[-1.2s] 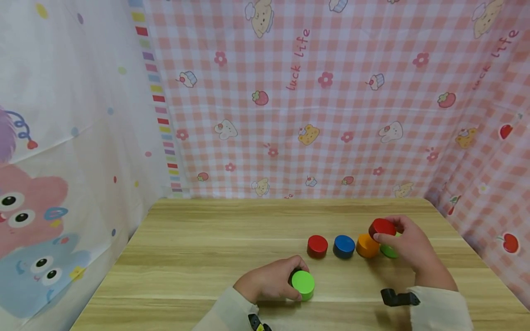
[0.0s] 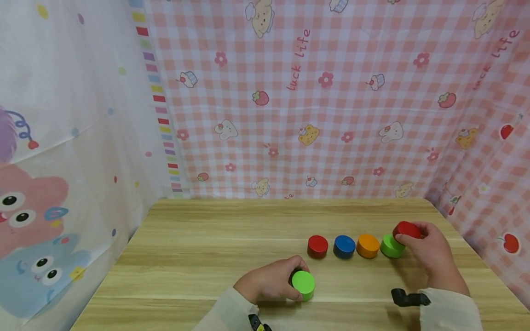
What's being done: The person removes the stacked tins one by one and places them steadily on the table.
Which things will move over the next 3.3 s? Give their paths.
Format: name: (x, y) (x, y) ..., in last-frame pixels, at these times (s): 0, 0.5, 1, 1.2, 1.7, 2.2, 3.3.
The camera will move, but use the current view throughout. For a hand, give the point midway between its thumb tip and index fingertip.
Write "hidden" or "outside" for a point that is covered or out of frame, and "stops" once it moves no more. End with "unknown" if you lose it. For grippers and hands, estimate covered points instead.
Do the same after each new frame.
round red tin: (407, 233) (420, 238) (420, 244) (419, 244) (418, 246) (418, 246) hidden
round green tin: (302, 285) (302, 285) (303, 285) (303, 285) (302, 280) (297, 263) hidden
left hand: (302, 282) (302, 282) (302, 282) (301, 282) (302, 277) (298, 258) unknown
right hand: (399, 225) (413, 229) (414, 236) (413, 237) stops

